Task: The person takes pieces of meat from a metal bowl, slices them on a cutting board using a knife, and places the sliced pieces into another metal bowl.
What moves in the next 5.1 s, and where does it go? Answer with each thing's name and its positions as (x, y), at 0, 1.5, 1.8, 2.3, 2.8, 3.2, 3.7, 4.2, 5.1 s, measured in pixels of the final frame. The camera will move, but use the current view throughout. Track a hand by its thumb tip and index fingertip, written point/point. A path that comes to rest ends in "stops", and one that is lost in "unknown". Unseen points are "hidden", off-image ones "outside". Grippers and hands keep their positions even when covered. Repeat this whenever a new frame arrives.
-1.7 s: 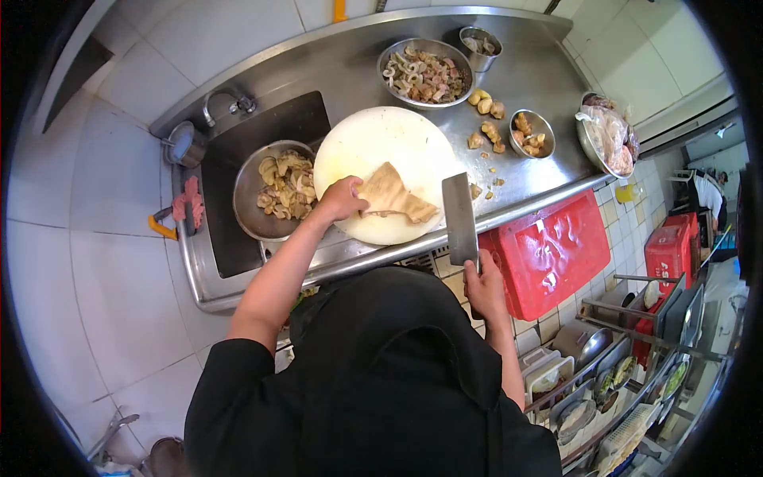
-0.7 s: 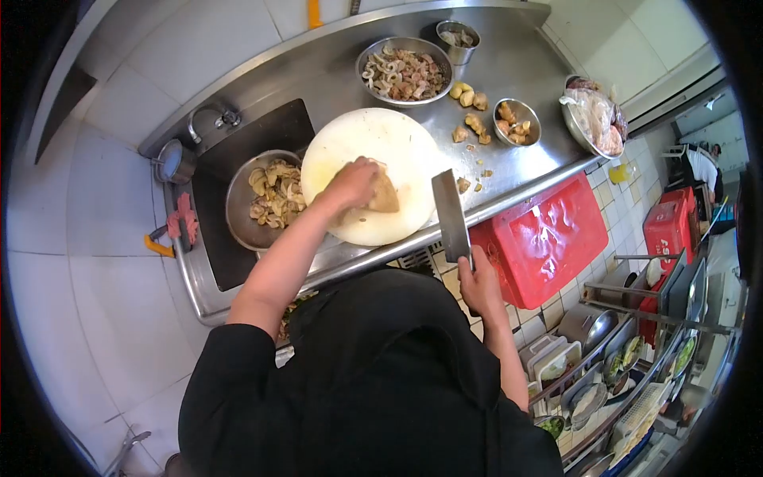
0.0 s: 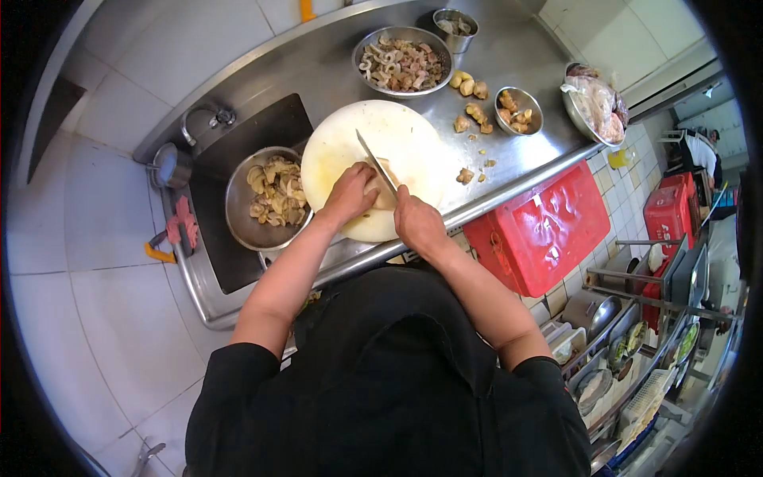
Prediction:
steel cleaver: (378, 166) (418, 218) (384, 173) (388, 193) (377, 193) (395, 210) (399, 196) (360, 180) (415, 210)
flat piece of pale meat: (380, 187) (381, 187) (381, 197) (375, 197) (378, 199) (373, 197) (376, 198) (374, 220) (368, 212)
left hand: (376, 188)/(373, 170) (376, 190)/(372, 173) (375, 195)/(373, 179) (372, 207)/(367, 190) (373, 207)/(369, 189) (371, 203)/(365, 186) (380, 201)/(369, 182) (369, 207)/(364, 200) (365, 213)/(368, 200)
right hand: (401, 203)/(404, 198) (451, 249)/(450, 244) (413, 201)/(412, 193) (418, 223)/(420, 220) (408, 228)/(409, 223) (429, 244)/(430, 238) (422, 231)/(430, 227) (392, 213)/(393, 208) (436, 237)/(441, 228)

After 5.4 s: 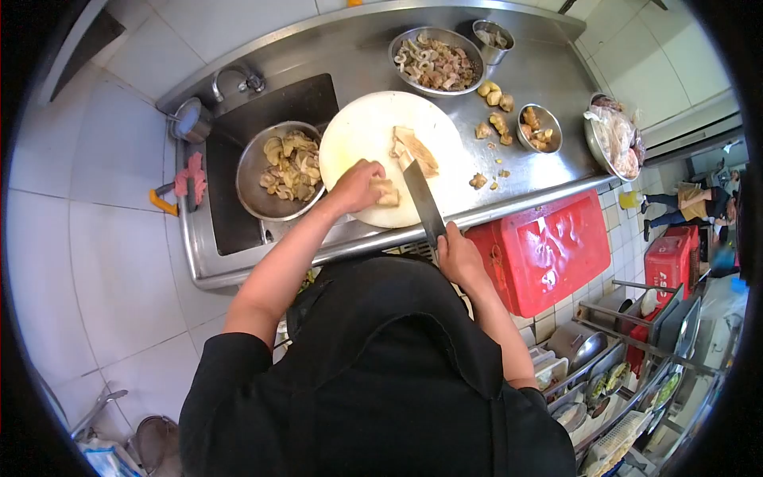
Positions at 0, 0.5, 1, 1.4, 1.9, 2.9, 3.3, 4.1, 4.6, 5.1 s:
steel cleaver: (426, 205) (400, 199) (379, 176) (404, 207) (431, 196) (454, 222) (453, 222) (443, 225) (427, 177) (437, 197)
flat piece of pale meat: (385, 193) (383, 202) (378, 201) (381, 199) (388, 202) (372, 183) (371, 182) (379, 186) (361, 150) (388, 195)
left hand: (382, 190)/(378, 180) (381, 203)/(381, 188) (381, 203)/(380, 187) (381, 198)/(379, 186) (377, 205)/(393, 185) (376, 188)/(375, 168) (370, 185)/(364, 166) (374, 189)/(378, 170) (356, 151)/(355, 143) (383, 200)/(384, 192)
right hand: (442, 235)/(448, 231) (424, 234)/(430, 229) (405, 216)/(404, 210) (431, 240)/(435, 235) (450, 234)/(454, 228) (463, 260)/(467, 255) (460, 260)/(467, 256) (460, 262)/(463, 255) (452, 204)/(452, 200) (456, 224)/(461, 222)

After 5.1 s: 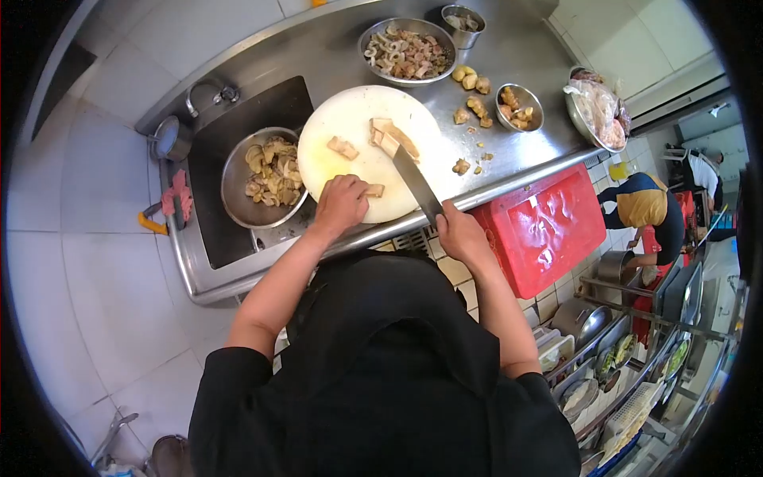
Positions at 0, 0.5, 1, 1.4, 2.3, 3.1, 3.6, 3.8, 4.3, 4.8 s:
steel cleaver: (418, 187) (418, 194) (421, 194) (415, 195) (400, 203) (367, 179) (403, 207) (386, 189) (382, 197) (392, 202)
flat piece of pale meat: (370, 191) (376, 177) (384, 174) (374, 189) (371, 191) (367, 190) stops
left hand: (365, 196)/(365, 188) (374, 181)/(372, 173) (383, 181)/(383, 166) (361, 193)/(368, 185) (369, 190)/(369, 184) (367, 189)/(362, 185) (360, 187)/(358, 181) (362, 188)/(359, 182) (363, 187)/(359, 183) (356, 188)/(356, 183)
right hand: (441, 213)/(446, 210) (432, 229)/(441, 224) (436, 227)/(444, 221) (435, 228)/(442, 222) (437, 236)/(439, 228) (403, 206)/(403, 203) (434, 234)/(438, 228) (417, 220)/(421, 216) (416, 228)/(417, 223) (424, 233)/(430, 228)

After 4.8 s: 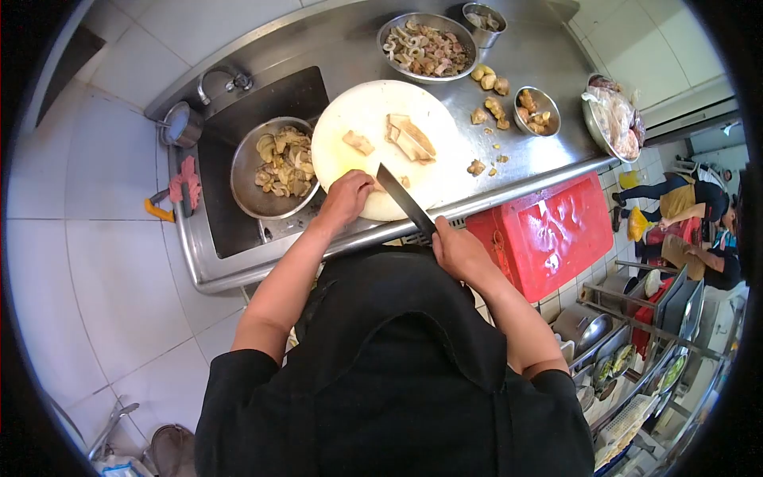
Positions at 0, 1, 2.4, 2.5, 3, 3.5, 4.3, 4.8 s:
steel cleaver: (407, 202) (395, 195) (419, 198) (426, 199) (422, 203) (385, 182) (397, 200) (379, 192)
short chunk of pale meat: (358, 143) (358, 143) (365, 155) (374, 164) (378, 181) (378, 193) (370, 192) (372, 194)
handful of thin meat slices: (404, 181) (404, 181) (391, 163) (395, 175) stops
left hand: (371, 185)/(370, 179) (371, 186)/(371, 179) (361, 159)/(363, 148) (375, 170)/(373, 159) (376, 185)/(377, 170) (374, 195)/(376, 187) stops
right hand: (438, 235)/(443, 230) (430, 226)/(431, 222) (440, 228)/(446, 223) (447, 228)/(453, 225) (441, 237)/(448, 232) (411, 215)/(417, 211) (425, 235)/(432, 231) (414, 222)/(416, 215)

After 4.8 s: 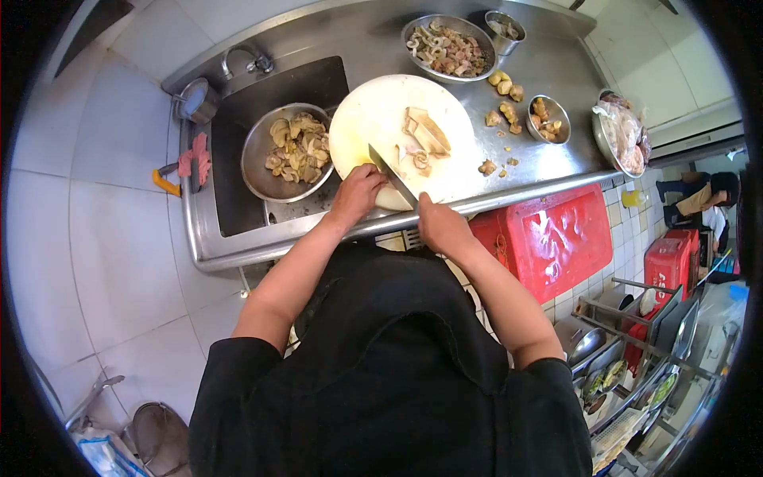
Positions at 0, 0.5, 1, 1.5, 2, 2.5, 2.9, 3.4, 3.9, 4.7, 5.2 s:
steel cleaver: (395, 179) (402, 181) (385, 177) (404, 183) (380, 178) (407, 181) (462, 192) (429, 184) (519, 87) (470, 191) (422, 166)
narrow strip of pale meat: (422, 141) (422, 141) (422, 141) (422, 141) (422, 141) (422, 141) (422, 141) (422, 141) (422, 141) (412, 165) (407, 173)
short chunk of pale meat: (386, 182) (380, 179) (378, 180) (373, 179) (370, 177) hidden hidden hidden hidden hidden hidden
handful of thin meat slices: (418, 161) (418, 161) (418, 161) (418, 161) (418, 161) (418, 161) (428, 156) (420, 138) (453, 19) hidden hidden
left hand: (383, 183)/(385, 176) (374, 182)/(376, 176) (373, 181)/(377, 175) (368, 179)/(370, 175) (367, 181)/(369, 176) (377, 188)/(376, 178) (430, 166)/(419, 142) (412, 141)/(405, 138) (460, 21)/(454, 15) (404, 169)/(405, 161) (403, 172)/(404, 164)
right hand: (427, 211)/(428, 205) (429, 216)/(435, 211) (421, 208)/(421, 202) (434, 213)/(440, 209) (417, 206)/(416, 200) (436, 211)/(441, 205) (481, 221)/(482, 212) (439, 204)/(435, 202) (519, 116)/(518, 115) (477, 226)/(479, 229) (445, 201)/(451, 197)

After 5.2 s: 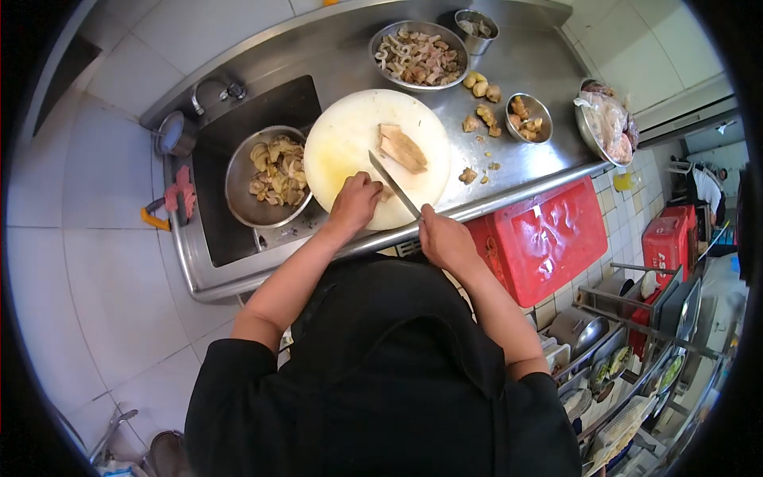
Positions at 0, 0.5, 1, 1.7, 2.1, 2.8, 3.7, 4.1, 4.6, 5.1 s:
steel cleaver: (396, 187) (392, 193) (385, 189) (391, 194) (397, 208) (371, 186) (369, 186) (395, 211) (458, 210) (499, 239)
narrow strip of pale meat: (384, 193) (383, 195) (384, 198) (381, 197) (378, 196) (370, 194) (369, 197) hidden hidden hidden
left hand: (379, 193)/(380, 184) (378, 193)/(379, 186) (379, 196)/(378, 189) (375, 196)/(374, 189) (375, 195)/(374, 188) (367, 192)/(367, 185) (366, 196)/(367, 189) (366, 195)/(366, 189) (412, 204)/(410, 190) (414, 108)/(403, 109)
right hand: (422, 221)/(428, 216) (427, 228)/(427, 222) (413, 222)/(416, 214) (416, 230)/(421, 224) (428, 245)/(430, 238) (402, 217)/(404, 213) (399, 218)/(401, 214) (421, 242)/(427, 237) (466, 245)/(469, 239) (492, 273)/(492, 273)

